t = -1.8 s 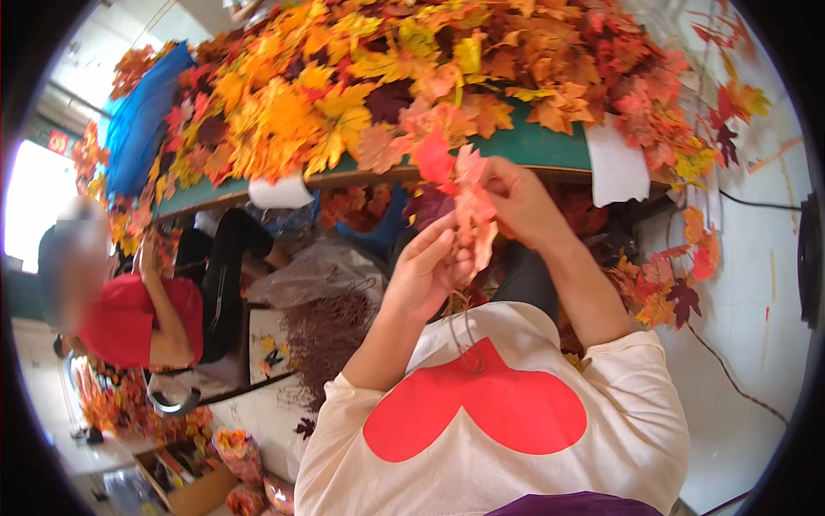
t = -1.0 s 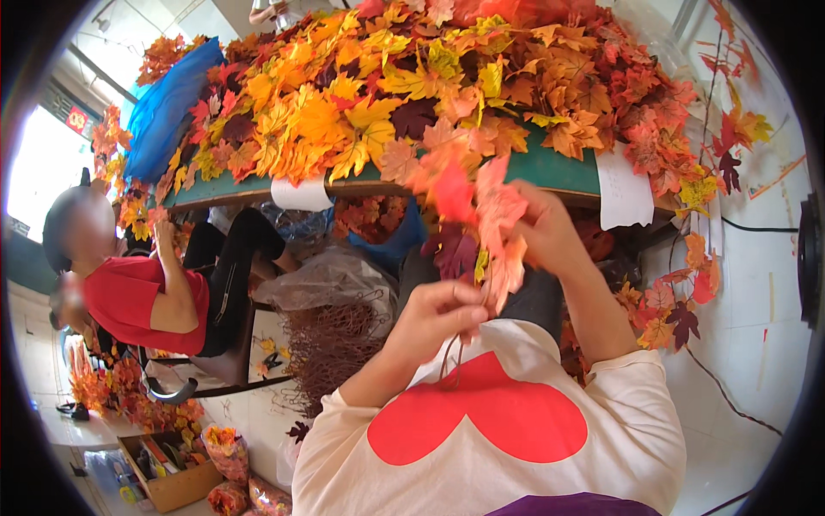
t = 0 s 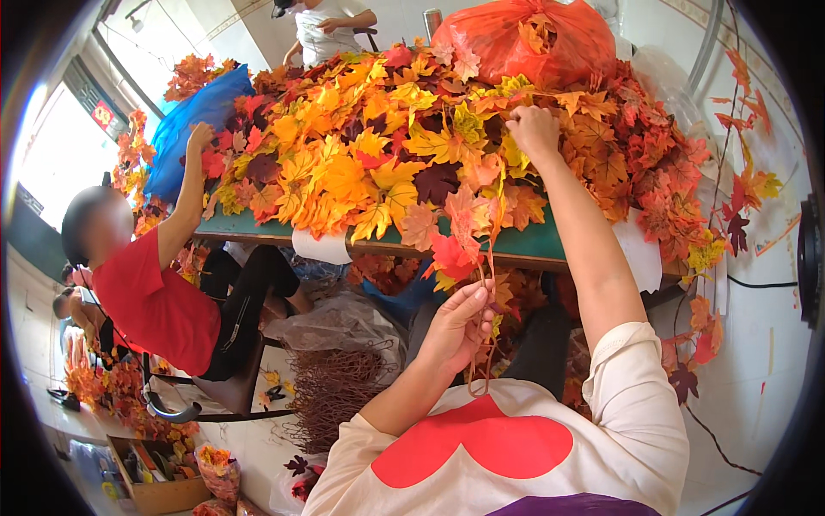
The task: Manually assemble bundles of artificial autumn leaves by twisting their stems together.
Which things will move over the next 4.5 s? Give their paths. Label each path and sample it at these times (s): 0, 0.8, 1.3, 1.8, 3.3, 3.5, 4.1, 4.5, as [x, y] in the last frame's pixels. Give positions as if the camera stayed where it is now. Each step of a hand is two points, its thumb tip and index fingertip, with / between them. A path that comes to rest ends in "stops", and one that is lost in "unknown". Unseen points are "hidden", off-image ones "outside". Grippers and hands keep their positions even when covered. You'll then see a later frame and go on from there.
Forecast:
artificial leaf garland with brown looped stem: [477, 264] [488, 288] [489, 290] [492, 292] [494, 300] [491, 301] [489, 302] [483, 311]
speckled yellow leaf sprig: [518, 144] [504, 340] [505, 342] [505, 346] [509, 349] [525, 356] [508, 372] [492, 380]
left hand: [480, 290]/[488, 281] [489, 297]/[499, 287] [492, 300]/[501, 292] [492, 303]/[501, 293] [499, 327]/[503, 325] [495, 328]/[500, 325] [501, 336]/[507, 329] [493, 342]/[503, 327]
right hand: [513, 120]/[520, 110] [513, 315]/[509, 273] [514, 316]/[512, 280] [515, 320]/[513, 285] [513, 335]/[509, 296] [513, 330]/[516, 297] [511, 333]/[511, 307] [502, 343]/[501, 315]

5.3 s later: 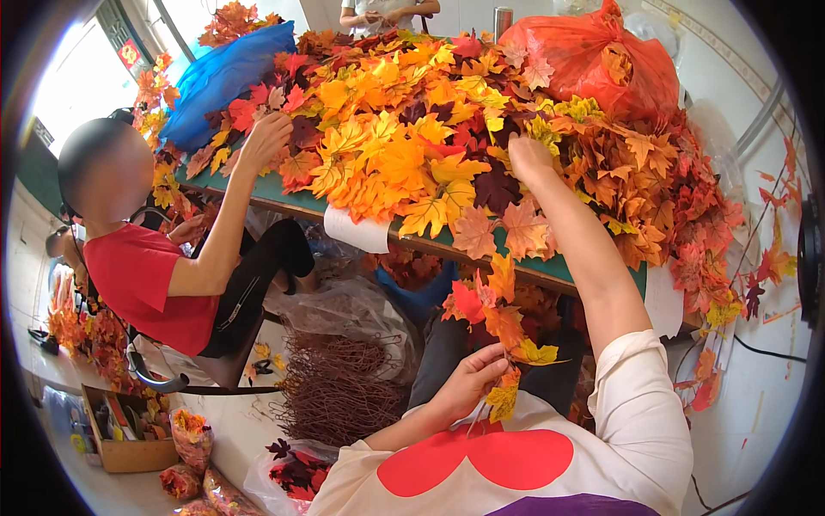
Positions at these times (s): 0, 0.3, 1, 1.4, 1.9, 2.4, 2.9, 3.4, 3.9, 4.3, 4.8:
artificial leaf garland with brown looped stem: [496, 325] [505, 325] [531, 301] [528, 310] [541, 317] stops
speckled yellow leaf sprig: [505, 391] [510, 393] [580, 351] [554, 371] [553, 376] [561, 370] [572, 333] [587, 334] [587, 336] [586, 345] [567, 348]
golden yellow leaf sprig: hidden [528, 94] [590, 284] [587, 321] [602, 335] [616, 349] [583, 374] [572, 386] [567, 389] [563, 388] [557, 385]
left hand: [504, 359]/[513, 345] [510, 362]/[520, 348] [564, 323]/[558, 302] [559, 330]/[558, 322] [557, 340]/[561, 317] [559, 343]/[563, 310] [554, 329]/[556, 305] [554, 331]/[558, 307] [555, 331]/[556, 302] [557, 339]/[556, 312] [552, 342]/[554, 325]
right hand: [520, 151]/[519, 143] [537, 101]/[535, 97] [594, 296]/[588, 290] [617, 327]/[640, 307] [565, 349]/[569, 332] [654, 321]/[649, 320] [583, 356]/[592, 351] [571, 361]/[573, 355] [570, 363]/[568, 356] [565, 362]/[561, 357] [568, 360]/[566, 348]

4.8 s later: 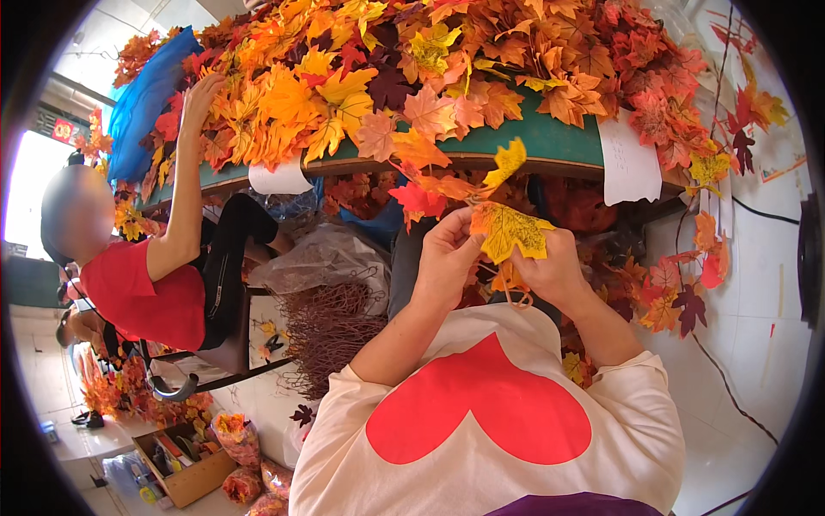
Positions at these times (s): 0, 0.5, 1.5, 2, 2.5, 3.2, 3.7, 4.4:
artificial leaf garland with brown looped stem: [469, 203] [477, 218] [468, 225] [451, 214] [474, 210] stops
speckled yellow leaf sprig: [509, 231] [506, 256] [479, 272] [452, 241] [462, 207] [463, 211] [466, 209] [471, 207]
golden yellow leaf sprig: [508, 276] [509, 293] hidden hidden [506, 267] [500, 269] [505, 268] [508, 267]
left hand: [487, 228]/[487, 209] [485, 252]/[493, 236] [475, 257]/[477, 248] [465, 256]/[467, 253] [468, 244]/[473, 234] [463, 245]/[470, 241] [469, 243]/[477, 243] [474, 241]/[481, 237]
right hand: [513, 245]/[507, 231] [509, 256]/[499, 244] [492, 266]/[485, 262] [486, 246]/[487, 237] [618, 118]/[619, 116] [631, 61]/[633, 62] [634, 58]/[634, 58] [666, 40]/[665, 37]

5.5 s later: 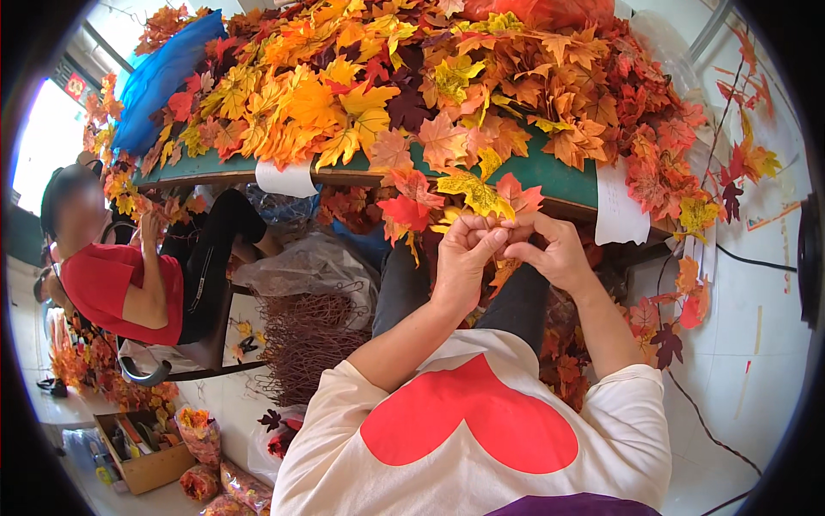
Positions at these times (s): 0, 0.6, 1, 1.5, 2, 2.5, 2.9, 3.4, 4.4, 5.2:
artificial leaf garland with brown looped stem: [458, 206] [458, 206] [463, 204] [458, 205] [461, 213] [467, 219] [475, 222] [470, 218] [467, 233] [470, 224]
speckled yellow leaf sprig: [474, 193] [470, 184] [467, 180] [466, 183] [473, 191] [475, 203] [487, 208] [490, 190] [463, 214] [449, 200]
golden yellow leaf sprig: [504, 271] [512, 239] [501, 246] [505, 237] [504, 231] [453, 222] [460, 231] [462, 234] hidden [479, 255]
red-orange leaf sprig: [518, 196] [527, 239] [538, 235] [542, 252] [513, 283] [513, 283] [513, 288] [514, 270] [497, 242] [494, 195]
left hand: [501, 232]/[489, 227] [483, 224]/[487, 211] [480, 224]/[481, 211] [484, 227]/[484, 211] [493, 236]/[489, 223] [499, 243]/[492, 234] [503, 252]/[505, 252] [506, 258]/[501, 229] [462, 234]/[470, 227] [457, 218]/[460, 217]
right hand: [512, 247]/[508, 223] [543, 242]/[548, 227] [571, 221]/[563, 212] [558, 233]/[562, 218] [509, 264]/[516, 247] [514, 260]/[521, 252] [512, 260]/[519, 256] [509, 243]/[508, 239] [514, 258]/[507, 234] [511, 263]/[495, 261]

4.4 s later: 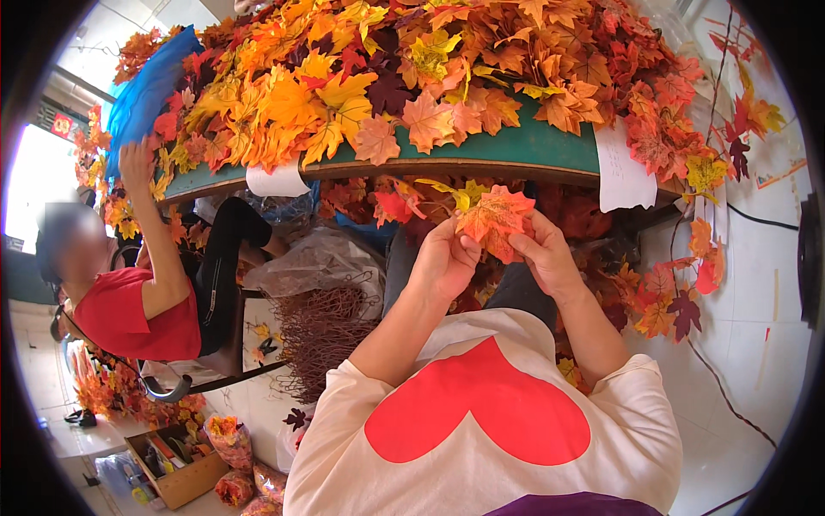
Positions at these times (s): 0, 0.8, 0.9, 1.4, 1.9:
artificial leaf garland with brown looped stem: [464, 213] [465, 203] [466, 202] [488, 202] [488, 199]
speckled yellow leaf sprig: [458, 193] [442, 180] [440, 177] [467, 179] [461, 178]
golden yellow leaf sprig: hidden [480, 234] [480, 232] [502, 220] [476, 220]
red-orange leaf sprig: [496, 219] [487, 171] [485, 168] [502, 157] [496, 158]
left hand: [459, 215]/[466, 207] [452, 198]/[456, 197] [454, 196]/[453, 192] [472, 222]/[487, 217] [508, 225]/[521, 214]
right hand: [515, 234]/[506, 210] [512, 241]/[496, 240] [528, 234]/[503, 238] [542, 222]/[515, 223] [533, 222]/[516, 229]

